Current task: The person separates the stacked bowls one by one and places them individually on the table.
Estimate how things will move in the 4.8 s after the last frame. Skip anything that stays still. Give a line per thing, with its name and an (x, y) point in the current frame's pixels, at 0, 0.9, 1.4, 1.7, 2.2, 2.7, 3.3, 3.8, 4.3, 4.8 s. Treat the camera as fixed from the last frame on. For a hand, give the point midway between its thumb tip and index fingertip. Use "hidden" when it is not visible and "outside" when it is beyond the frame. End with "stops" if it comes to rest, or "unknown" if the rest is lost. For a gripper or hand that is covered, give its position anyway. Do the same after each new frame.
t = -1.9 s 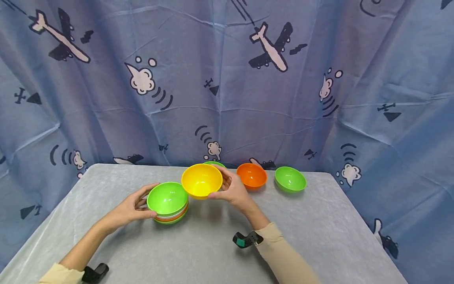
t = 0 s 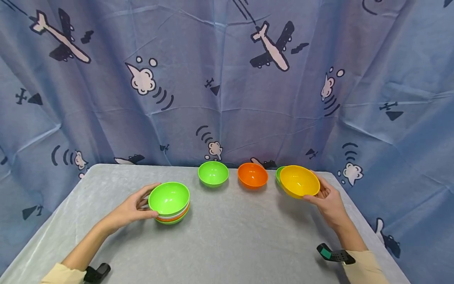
yellow bowl: (299, 182) (333, 181) (330, 182) (328, 184) stops
right hand: (313, 182) (346, 181) (342, 181) (340, 184) (341, 186) (348, 185) (347, 170) (323, 168) (295, 166) (275, 169)

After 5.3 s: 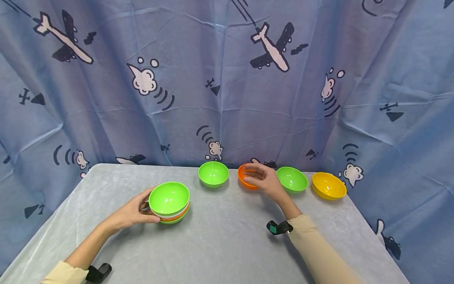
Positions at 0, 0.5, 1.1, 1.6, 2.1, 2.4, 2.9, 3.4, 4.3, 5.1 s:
green bowl: (169, 198) (169, 198) (169, 198) (168, 198) (173, 189) (190, 181) (230, 184) (260, 191) (306, 202) (343, 216)
right hand: (253, 173) (229, 180) (193, 193) (184, 195) (188, 188) (204, 179) (243, 183) (272, 189) (319, 201) (355, 215)

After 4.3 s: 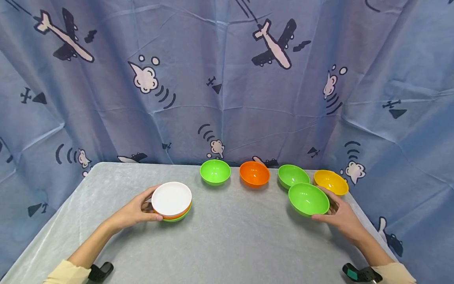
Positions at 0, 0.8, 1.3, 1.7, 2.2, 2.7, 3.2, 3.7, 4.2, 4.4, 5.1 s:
green bowl: (309, 200) (345, 214) (349, 216) stops
right hand: (321, 199) (357, 212) (361, 215) (365, 207) (363, 190) (338, 186) (307, 180) (284, 180) (265, 181) (260, 180) (225, 188)

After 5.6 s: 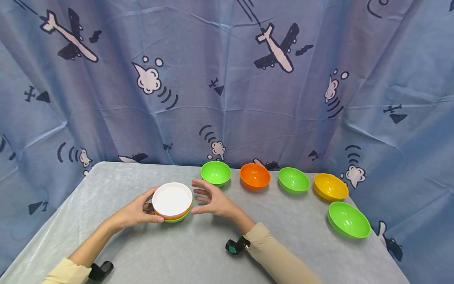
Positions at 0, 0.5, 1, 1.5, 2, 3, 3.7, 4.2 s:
white bowl: (172, 199) (172, 199) (172, 196) (180, 184) (198, 182) (254, 194) (291, 206) (299, 210)
right hand: (199, 194) (186, 199) (187, 195) (195, 183) (213, 181) (268, 195) (303, 206) (311, 209)

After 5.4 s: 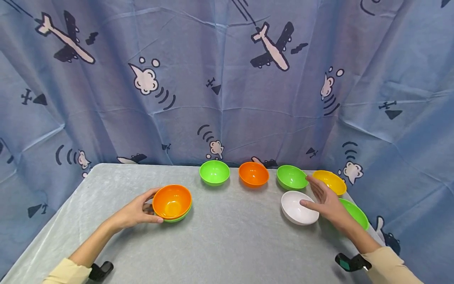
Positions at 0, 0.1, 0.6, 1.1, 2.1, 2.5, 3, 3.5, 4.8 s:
orange bowl: (172, 202) (172, 202) (172, 202) (172, 202) (172, 202) (171, 201) (171, 201) (171, 201) (214, 189)
right hand: (311, 187) (310, 183) (283, 175) (258, 178) (194, 195) (186, 199) (183, 200) (182, 200) (225, 187)

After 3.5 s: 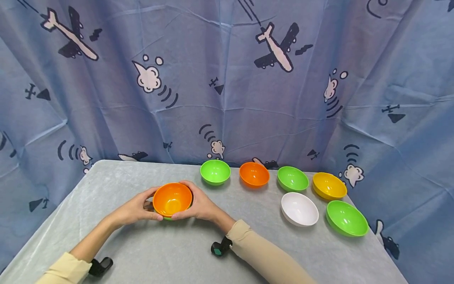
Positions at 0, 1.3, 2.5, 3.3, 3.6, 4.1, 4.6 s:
orange bowl: (172, 200) (215, 189) (253, 204) stops
green bowl: (169, 219) (169, 219) (169, 219) (177, 202) (178, 203) (191, 199) (215, 204)
left hand: (173, 202) (173, 202) (173, 202) (174, 202) (176, 202) (188, 198) (214, 201)
right hand: (183, 199) (226, 187) (263, 202) stops

